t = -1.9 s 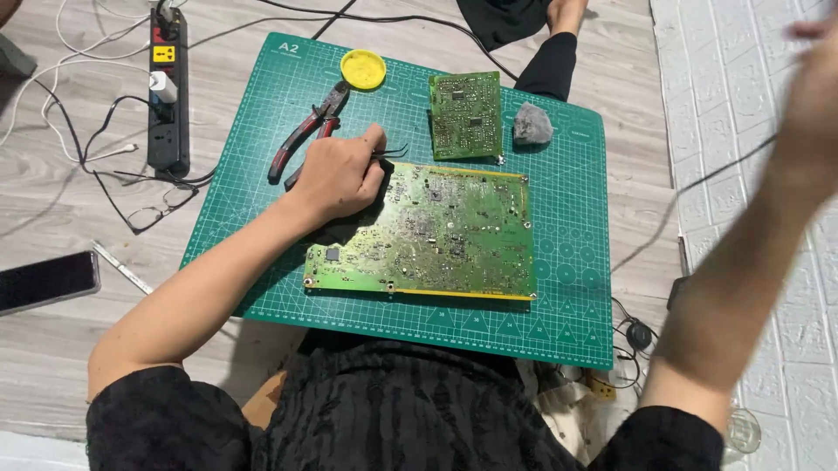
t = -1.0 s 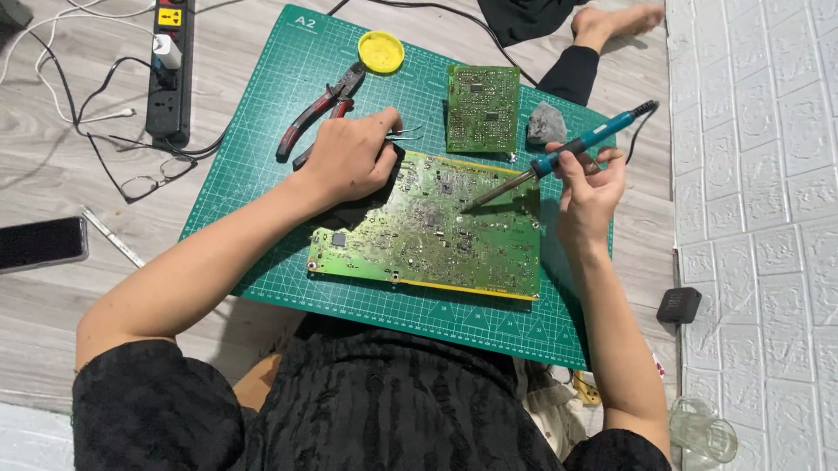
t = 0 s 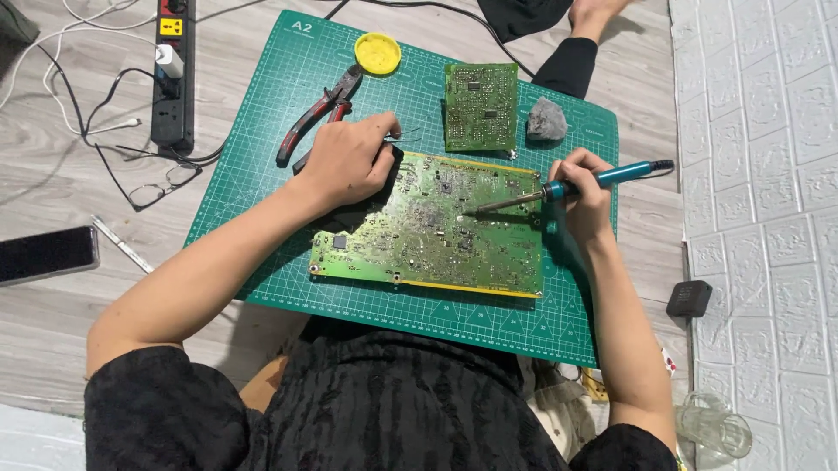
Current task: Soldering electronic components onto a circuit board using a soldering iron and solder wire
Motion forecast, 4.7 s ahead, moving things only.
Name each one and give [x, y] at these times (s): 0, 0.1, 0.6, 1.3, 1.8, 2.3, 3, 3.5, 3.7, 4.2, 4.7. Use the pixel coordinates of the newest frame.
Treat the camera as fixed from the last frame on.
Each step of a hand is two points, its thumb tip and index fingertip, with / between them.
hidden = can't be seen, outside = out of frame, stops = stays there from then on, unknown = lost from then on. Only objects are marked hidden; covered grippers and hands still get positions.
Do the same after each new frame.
curved metal tweezers: [395, 139] [391, 139] [403, 148] [417, 162] [417, 163] [416, 163] [417, 162] [417, 162] [418, 162] [407, 155] [412, 157]
left hand: [388, 148]/[391, 135] [392, 145]/[393, 138] [401, 146]/[394, 149] [412, 164]/[408, 161] [411, 166]/[408, 161] [412, 164]/[408, 160] [411, 165]/[409, 161] [411, 166]/[408, 161] [411, 166]/[409, 160] [401, 157]/[397, 155] [402, 161]/[403, 156]
right hand: [565, 163]/[565, 181] [570, 160]/[566, 179] [582, 157]/[561, 178] [572, 155]/[557, 174] stops

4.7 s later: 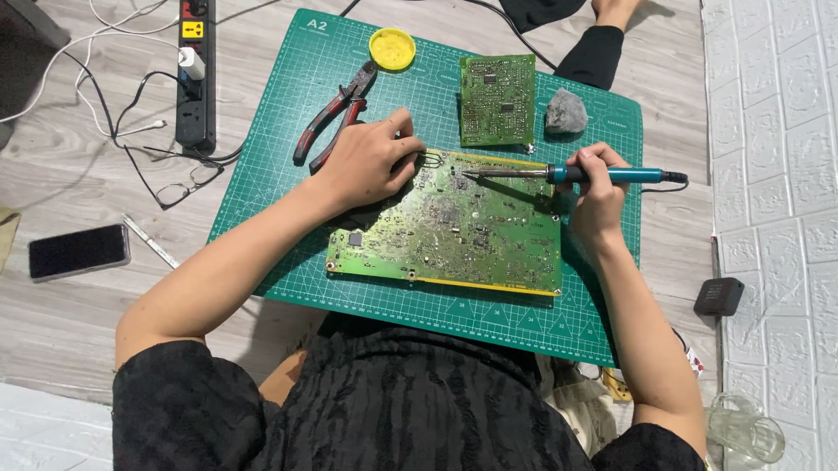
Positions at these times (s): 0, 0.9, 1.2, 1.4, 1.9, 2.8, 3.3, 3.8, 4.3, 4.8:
teal soldering iron: [572, 174] [573, 175] [573, 175] [574, 174] [572, 175] [573, 174] [577, 171] [580, 171] [595, 172] [597, 172]
right hand: [584, 147]/[574, 163] [585, 147]/[575, 163] [584, 147]/[574, 163] [585, 147]/[575, 163] [584, 147]/[574, 163] [584, 147]/[575, 163] [592, 144]/[582, 160] [596, 142]/[586, 161] [625, 139]/[603, 163] [628, 136]/[603, 162]

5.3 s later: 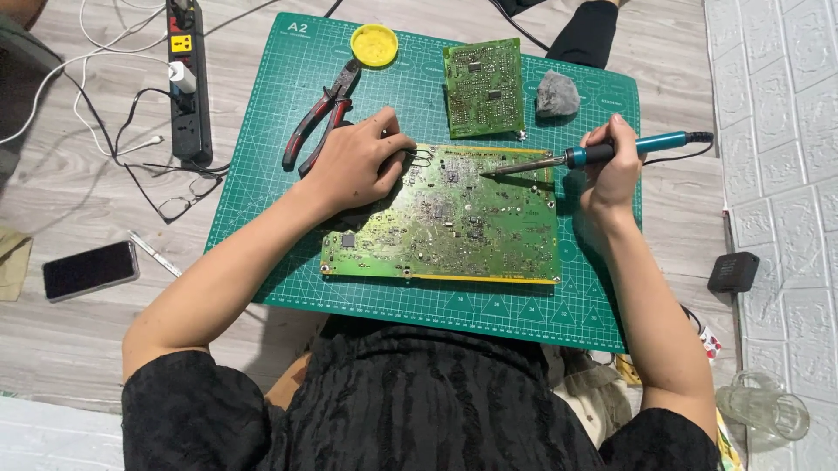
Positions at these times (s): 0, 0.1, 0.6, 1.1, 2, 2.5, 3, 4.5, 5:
teal soldering iron: [592, 154] [591, 154] [592, 155] [592, 155] [595, 156] [589, 157] [581, 161] stops
right hand: [621, 113]/[598, 141] [622, 113]/[598, 141] [622, 115]/[596, 143] [620, 117]/[595, 145] [630, 117]/[599, 144] [622, 118]/[590, 146] [614, 119]/[578, 146] [599, 127]/[574, 156] [590, 130]/[579, 154]

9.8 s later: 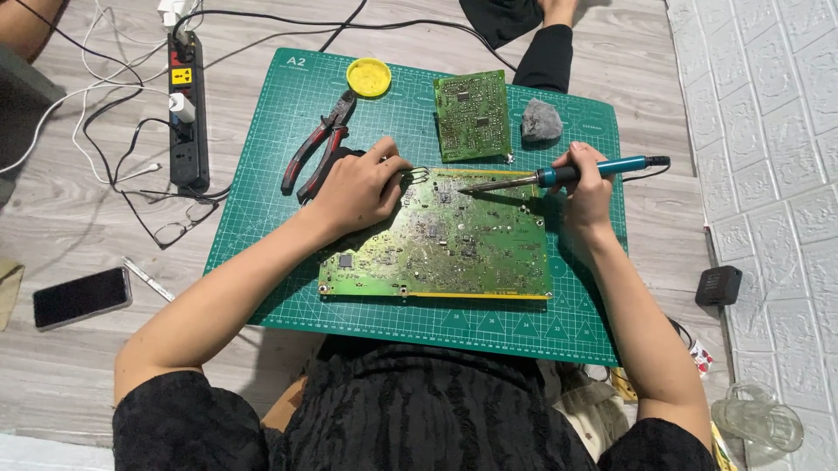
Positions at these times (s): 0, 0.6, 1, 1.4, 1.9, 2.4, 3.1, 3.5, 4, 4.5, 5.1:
curved metal tweezers: [411, 170] [411, 172] [411, 174] [411, 174] [411, 175] [410, 172] [400, 154] [401, 152] [403, 155] [405, 159] [405, 161]
left hand: [396, 177]/[405, 170] [396, 177]/[405, 171] [395, 179]/[403, 173] [394, 176]/[405, 174] [393, 178]/[404, 173] [394, 175]/[405, 174] [393, 158]/[405, 149] [390, 161]/[402, 149] [391, 164]/[405, 153] [393, 167]/[404, 156] [393, 171]/[404, 159]
right hand: [576, 141]/[560, 167] [575, 141]/[560, 166] [576, 143]/[560, 168] [575, 143]/[559, 168] [575, 143]/[559, 167] [576, 143]/[561, 167] [574, 144]/[560, 167] [577, 143]/[560, 168] [575, 140]/[557, 169] [566, 147]/[549, 174] [560, 152]/[550, 175]

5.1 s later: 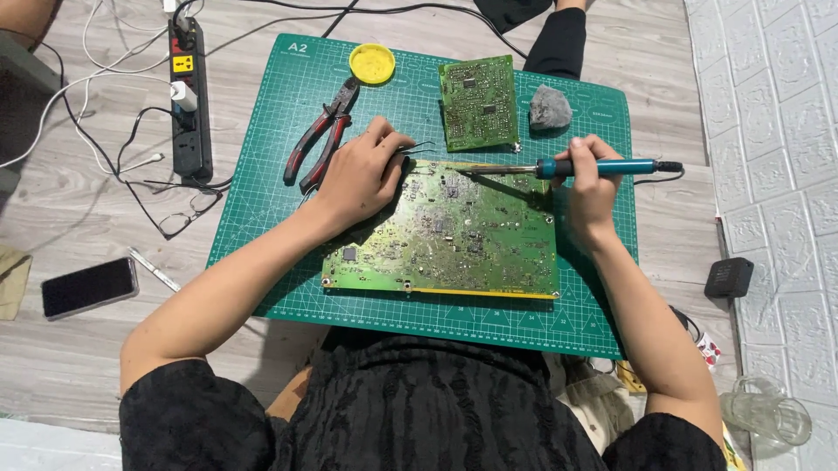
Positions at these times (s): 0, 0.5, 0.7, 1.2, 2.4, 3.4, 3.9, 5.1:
curved metal tweezers: [410, 148] [410, 148] [412, 148] [413, 150] [412, 151] [404, 144] [414, 150] [418, 163]
left hand: [397, 158]/[409, 145] [398, 157]/[410, 146] [399, 158]/[411, 145] [400, 159]/[413, 146] [399, 160]/[411, 149] [400, 153]/[413, 138] [396, 155]/[418, 145] [408, 170]/[417, 161]
right hand: [573, 138]/[561, 162] [559, 141]/[551, 161] [556, 142]/[547, 162] [574, 132]/[566, 152] [554, 135]/[553, 151] [582, 133]/[579, 155] [573, 137]/[567, 160] [576, 140]/[573, 166]

